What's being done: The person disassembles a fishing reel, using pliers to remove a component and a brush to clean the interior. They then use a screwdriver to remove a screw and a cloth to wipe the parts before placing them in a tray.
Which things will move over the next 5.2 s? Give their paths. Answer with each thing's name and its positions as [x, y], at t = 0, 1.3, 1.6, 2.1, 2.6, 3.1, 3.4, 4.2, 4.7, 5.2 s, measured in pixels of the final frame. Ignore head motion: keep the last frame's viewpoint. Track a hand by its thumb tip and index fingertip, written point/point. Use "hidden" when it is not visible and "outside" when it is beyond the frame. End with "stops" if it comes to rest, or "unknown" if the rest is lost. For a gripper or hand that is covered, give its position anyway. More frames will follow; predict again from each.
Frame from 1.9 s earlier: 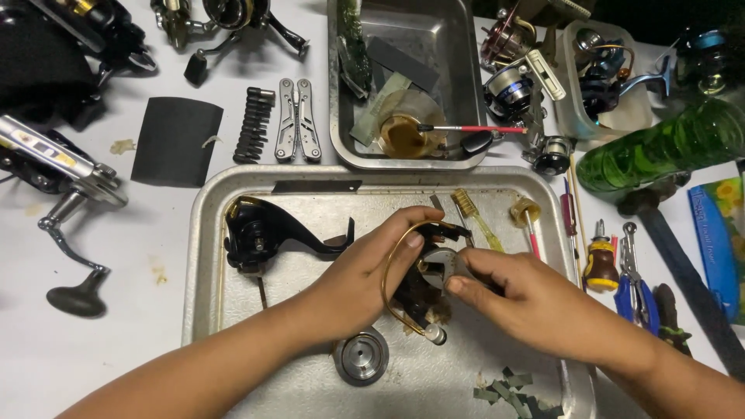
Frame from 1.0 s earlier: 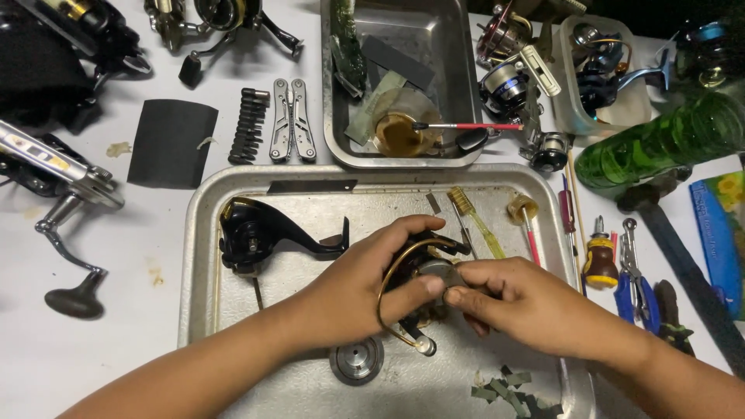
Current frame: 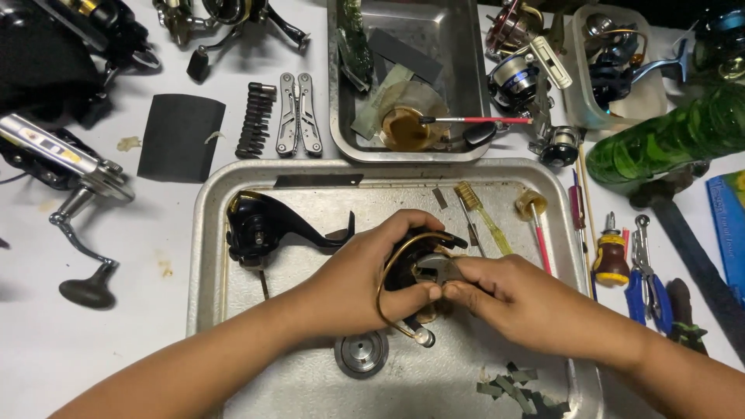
black reel rotor with gold bail wire: [411, 277] [410, 241] [391, 207] [389, 208] [390, 207] [388, 92] [378, 88] [375, 105] [390, 105] [392, 106]
silver adjustable wrench: [445, 271] [602, 250] [611, 245] [617, 240] hidden hidden hidden [684, 232] stops
red-handled paintbrush with dark bristles: [477, 120] [477, 120] [477, 120] [477, 120] [477, 120] [470, 108] [484, 100] [464, 102] [487, 97] [476, 109]
left hand: [436, 290]/[441, 233] [400, 216]/[425, 180] [383, 195]/[385, 139] [382, 193]/[390, 141] [378, 191]/[393, 137] [372, 56]/[404, 8] [357, 42]/[387, 29] [362, 63]/[387, 49] [377, 85]/[395, 56] [379, 93]/[397, 53]
right hand: [445, 290]/[470, 311] [607, 268]/[588, 271] [609, 266]/[614, 232] [617, 253]/[624, 234] [527, 159]/[526, 137] [514, 120]/[511, 103] [504, 131]/[487, 102] [455, 99]/[449, 96] [502, 99]/[488, 92] [484, 111]/[471, 104]

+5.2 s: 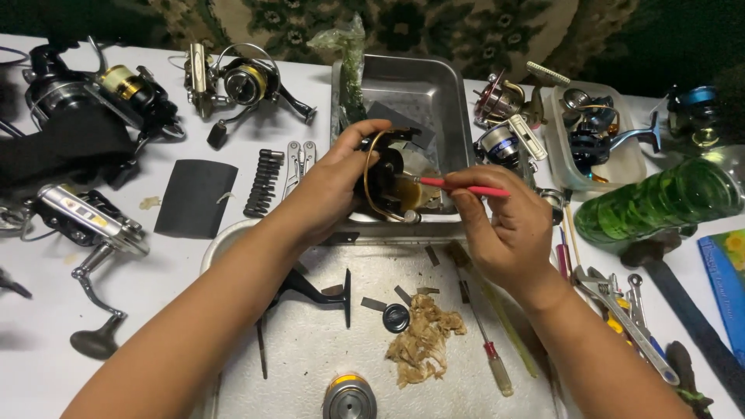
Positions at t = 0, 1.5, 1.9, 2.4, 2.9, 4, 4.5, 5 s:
black reel rotor with gold bail wire: [383, 176] [382, 179] [380, 178] [383, 177] [383, 180] [380, 179] [354, 132] [334, 166]
red-handled paintbrush with dark bristles: [454, 185] [465, 191] [463, 190] [457, 197] [456, 195] [497, 194] [448, 191] [428, 216]
left hand: [370, 165]/[388, 130] [369, 161]/[392, 135] [367, 160]/[389, 135] [369, 158]/[393, 131] [371, 161]/[395, 136] [368, 158]/[389, 135] [334, 118]/[347, 88] [309, 155]/[328, 132]
right hand: [460, 187]/[450, 180] [465, 193]/[459, 188] [466, 193]/[460, 188] [461, 202]/[455, 198] [461, 200]/[454, 194] [510, 197]/[496, 194] [438, 191]/[433, 188] [450, 228]/[444, 201]

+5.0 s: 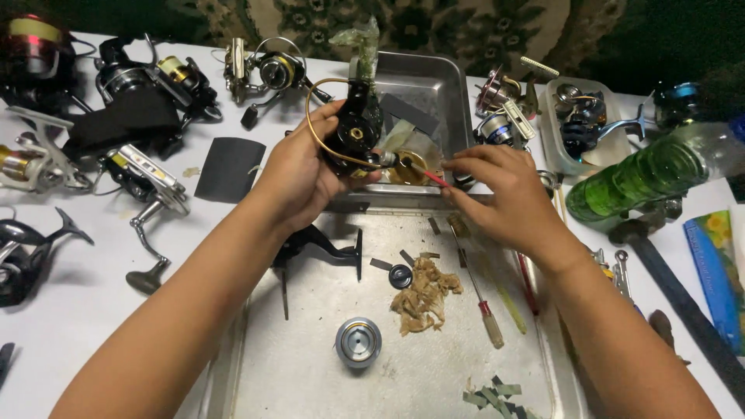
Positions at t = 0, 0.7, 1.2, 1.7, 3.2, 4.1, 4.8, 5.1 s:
black reel rotor with gold bail wire: [353, 135] [440, 216] [401, 235] [389, 236] [259, 125] [352, 188] [347, 201] [351, 206]
black reel body with mounting foot: [306, 243] [306, 243] [306, 243] [306, 243] [362, 177] [415, 91] [402, 101] [402, 101]
left hand: [333, 123]/[348, 107] [372, 205]/[401, 185] [395, 251]/[401, 212] [371, 263]/[390, 222] [274, 151]/[256, 116] [359, 219]/[360, 199] [353, 223]/[355, 199] [356, 226]/[360, 203]
right hand: [450, 190]/[445, 167] [490, 217]/[480, 193] [419, 250]/[420, 237] [381, 257]/[384, 233] [389, 193]/[371, 184] [433, 106]/[440, 109] [446, 75]/[450, 69] [485, 280]/[494, 288]

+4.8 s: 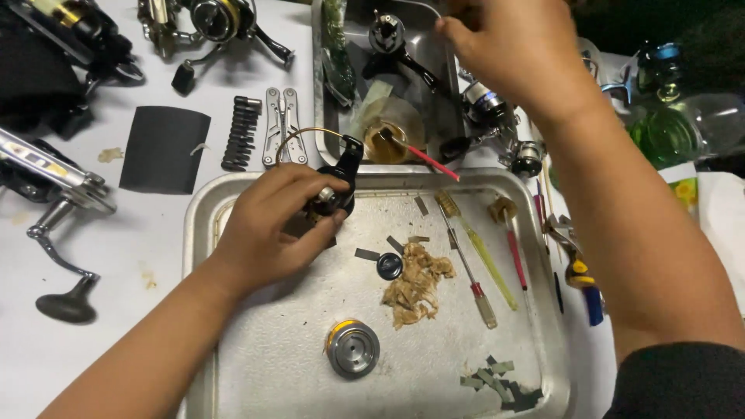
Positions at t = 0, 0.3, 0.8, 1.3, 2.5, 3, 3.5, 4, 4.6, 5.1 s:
black reel rotor with gold bail wire: [334, 189] [340, 196] [319, 206] [329, 216] [327, 217] [339, 221] [341, 223] [345, 216] [349, 218] [363, 244]
long thin screwdriver with red and clear handle: [468, 270] [468, 270] [481, 263] [424, 277] [422, 274] [430, 290] [424, 285] [428, 288] [427, 285] [502, 267]
left hand: [343, 215]/[344, 187] [347, 220]/[351, 192] [340, 215]/[340, 192] [360, 229]/[357, 201] [356, 227]/[356, 199] [364, 245]/[367, 214] [364, 239]/[369, 213] [368, 237]/[372, 214] [371, 238]/[372, 210] [361, 217]/[365, 201]
right hand: [443, 25]/[446, 18] [488, 266]/[494, 273] [507, 301]/[504, 282] [469, 324]/[451, 292] [461, 320]/[443, 287] [464, 316]/[429, 299] [456, 319]/[437, 294] [455, 323]/[446, 294] [459, 324]/[443, 291] [515, 317]/[501, 305]

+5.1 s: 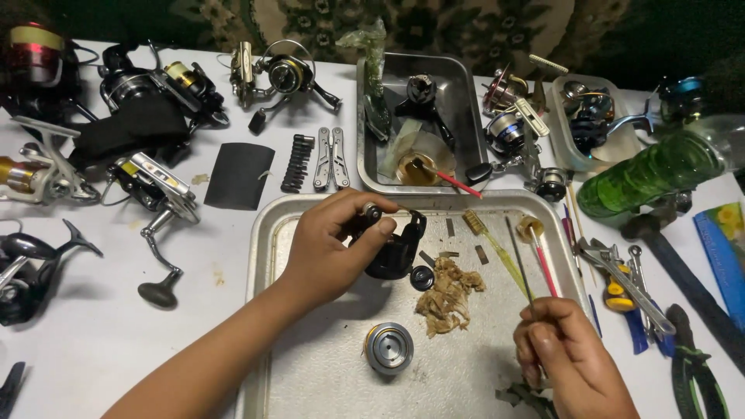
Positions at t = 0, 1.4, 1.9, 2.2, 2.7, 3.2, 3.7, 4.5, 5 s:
black reel rotor with gold bail wire: [391, 247] [440, 293] [384, 267] [365, 257] [350, 260] [348, 269] [371, 252] stops
long thin screwdriver with red and clear handle: [523, 279] [477, 252] [500, 298] [444, 305] [510, 295] [504, 310] stops
left hand: [390, 222]/[394, 212] [412, 273]/[440, 275] [386, 270]/[381, 256] [382, 280]/[367, 263] [369, 279]/[347, 281] [359, 290]/[335, 286] [379, 264]/[360, 259] [368, 266]/[349, 257] [372, 267]/[350, 261]
right hand: [538, 329]/[524, 318] [467, 275]/[446, 248] [534, 328]/[503, 290] [496, 340]/[460, 304] [524, 322]/[520, 303] [591, 326]/[586, 311] [655, 334]/[656, 310] [701, 278]/[687, 273] [641, 307]/[643, 293]

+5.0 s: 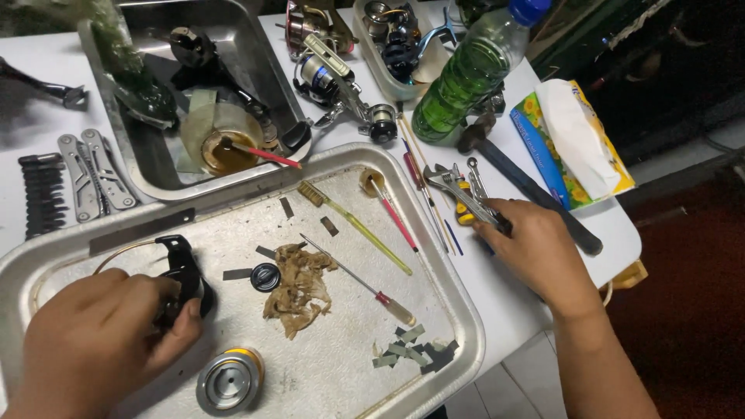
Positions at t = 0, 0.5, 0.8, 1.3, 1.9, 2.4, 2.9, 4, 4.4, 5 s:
black reel rotor with gold bail wire: [183, 287] [183, 289] [172, 285] [166, 286] [167, 282] [177, 278] [179, 277] [160, 284] [163, 282] [176, 268]
silver adjustable wrench: [468, 199] [444, 215] [444, 215] [444, 215] [444, 215] [444, 215] [444, 215] [444, 215] [444, 215] hidden
stubby yellow and brown screwdriver: [464, 206] [465, 202] [468, 188] [347, 273] [274, 299] [287, 293] [291, 302] [465, 197] [456, 218] hidden
left hand: [194, 299]/[162, 305] [197, 297]/[162, 305] [214, 298]/[176, 288] [190, 285]/[155, 312] [206, 299]/[171, 307] [234, 311]/[181, 307] [238, 308]/[181, 316] [189, 296]/[166, 324] [205, 294]/[170, 326] [229, 304]/[181, 310]
right hand: [478, 224]/[479, 209] [467, 224]/[471, 213] [462, 195]/[475, 198] [322, 307]/[296, 263] [245, 324]/[223, 295] [266, 312]/[241, 296] [271, 314]/[249, 302] [466, 207]/[468, 177] [452, 177]/[460, 157] [61, 173]/[35, 198]

